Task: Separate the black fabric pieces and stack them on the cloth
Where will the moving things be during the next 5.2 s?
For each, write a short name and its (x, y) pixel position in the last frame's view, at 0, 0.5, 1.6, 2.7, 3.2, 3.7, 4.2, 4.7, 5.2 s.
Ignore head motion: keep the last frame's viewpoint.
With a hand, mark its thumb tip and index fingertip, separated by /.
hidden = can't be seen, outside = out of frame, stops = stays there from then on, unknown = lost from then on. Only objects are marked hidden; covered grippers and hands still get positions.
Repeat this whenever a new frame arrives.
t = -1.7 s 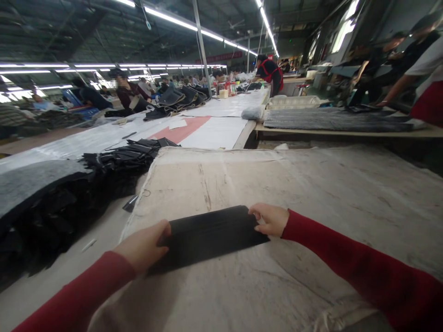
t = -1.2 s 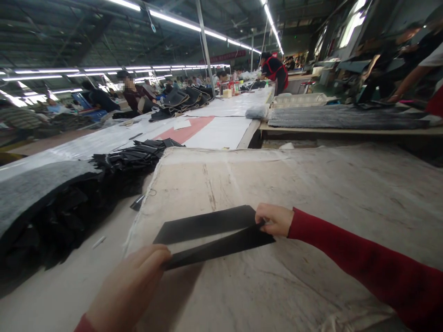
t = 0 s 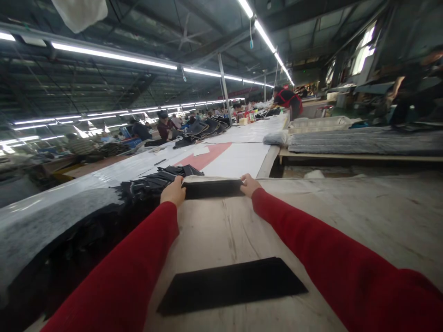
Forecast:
left hand: (186, 188)/(184, 181) (190, 180)/(193, 180) (186, 280)/(191, 272) (178, 300)/(180, 288) (180, 294)/(176, 284) (185, 292)/(176, 283) unknown
right hand: (243, 187)/(241, 181) (239, 181)/(235, 181) (289, 260)/(284, 257) (301, 286)/(319, 305) (289, 276)/(304, 292) (289, 275)/(300, 286) (289, 276)/(301, 286) (290, 277)/(292, 272) (289, 279)/(290, 274)

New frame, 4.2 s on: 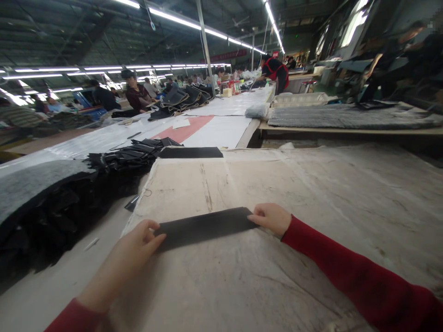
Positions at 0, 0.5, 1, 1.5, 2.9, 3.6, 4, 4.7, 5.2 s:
black fabric strip: (204, 228) (205, 227) (206, 227) (213, 239) (208, 227) (206, 227) (207, 228) (207, 236) (192, 185)
right hand: (250, 217)/(258, 222) (250, 217)/(253, 214) (250, 219)/(251, 216) (268, 236)/(261, 239) (253, 219)/(249, 207) (253, 220)/(249, 207) (252, 220)/(250, 206) (255, 221)/(250, 219) (233, 179)/(231, 174)

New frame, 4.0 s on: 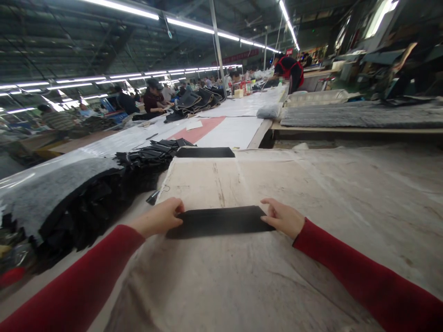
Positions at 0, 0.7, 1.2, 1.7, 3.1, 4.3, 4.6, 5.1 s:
black fabric strip: (221, 221) (224, 228) (207, 181) (204, 152) stops
black fabric strip: (215, 218) (215, 218) (215, 218) (215, 218) (215, 218) (219, 218) (219, 219) (211, 194)
left hand: (179, 220)/(183, 215) (172, 242)/(178, 239) (176, 183)/(172, 177) (178, 154)/(173, 148) (181, 156)/(179, 153) (187, 229)/(187, 220) (185, 227)/(188, 221) (177, 201)/(175, 201)
right hand: (264, 218)/(262, 204) (267, 219)/(262, 217) (245, 178)/(244, 173) (232, 156)/(231, 155) (230, 156)/(231, 155) (251, 214)/(249, 206) (252, 215)/(252, 211) (252, 187)/(250, 190)

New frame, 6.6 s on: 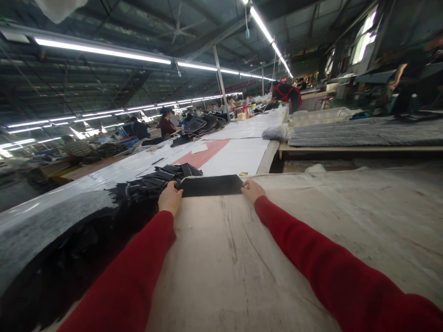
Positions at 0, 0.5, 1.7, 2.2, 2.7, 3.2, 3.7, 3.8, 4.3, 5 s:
left hand: (182, 190)/(177, 183) (184, 192)/(188, 194) unknown

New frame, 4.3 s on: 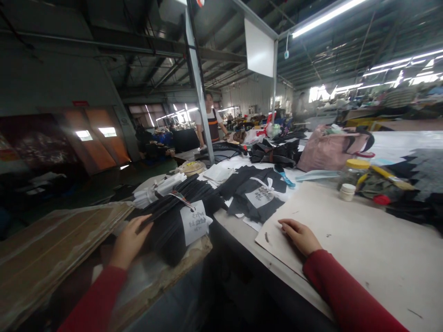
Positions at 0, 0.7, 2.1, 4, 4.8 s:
bunch of black fabric strips: (154, 221) hidden (220, 308) (344, 190) (430, 231)

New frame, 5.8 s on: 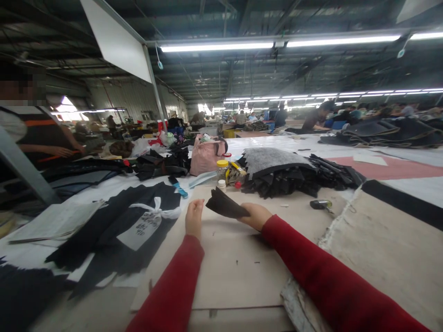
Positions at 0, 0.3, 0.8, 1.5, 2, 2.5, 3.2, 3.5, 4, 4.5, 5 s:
bunch of black fabric strips: (228, 206) (229, 206) (233, 210) (245, 191) (254, 212) (203, 297) outside outside outside hidden hidden
black fabric strip: hidden hidden hidden (238, 218) (213, 201) (210, 208) stops
left hand: (203, 203)/(205, 201) (219, 213)/(214, 198) (223, 219)/(220, 214) (217, 218)/(217, 212) (208, 202)/(209, 198) (196, 278)/(203, 248) outside outside outside unknown
right hand: (239, 219)/(240, 215) (240, 220)/(240, 216) (245, 223)/(244, 218) (249, 195)/(249, 198) (251, 198)/(249, 204) (219, 315)/(213, 305) outside outside outside unknown

